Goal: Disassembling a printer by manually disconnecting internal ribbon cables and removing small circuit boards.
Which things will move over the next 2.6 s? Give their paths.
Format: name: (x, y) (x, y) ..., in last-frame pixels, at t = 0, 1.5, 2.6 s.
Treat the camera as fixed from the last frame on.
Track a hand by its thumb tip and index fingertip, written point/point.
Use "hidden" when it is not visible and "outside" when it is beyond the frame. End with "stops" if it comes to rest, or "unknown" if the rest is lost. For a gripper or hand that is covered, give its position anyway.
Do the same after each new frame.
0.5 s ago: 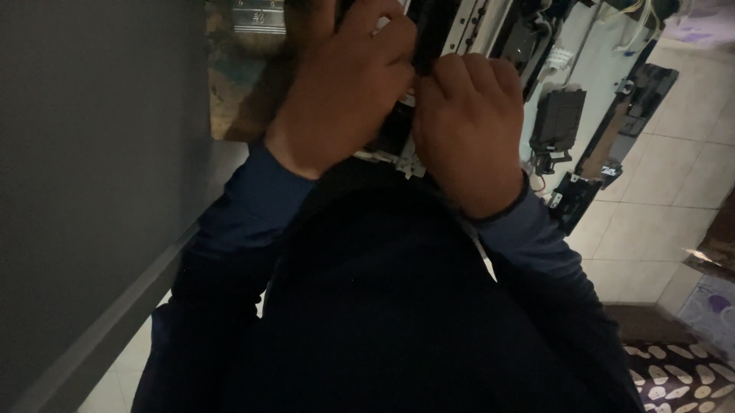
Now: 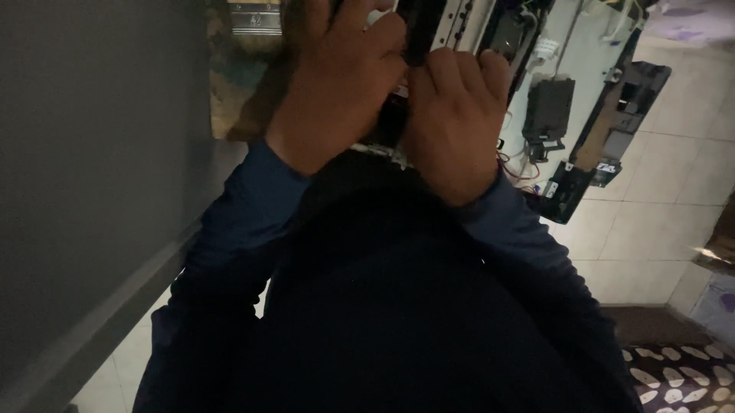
short white ribbon cable: (402, 89) (450, 85) (450, 85)
left hand: (401, 58)/(395, 66) (331, 80)/(310, 36) (330, 145)/(308, 80)
right hand: (433, 76)/(418, 87) (646, 82)/(676, 55) (628, 103)/(640, 75)

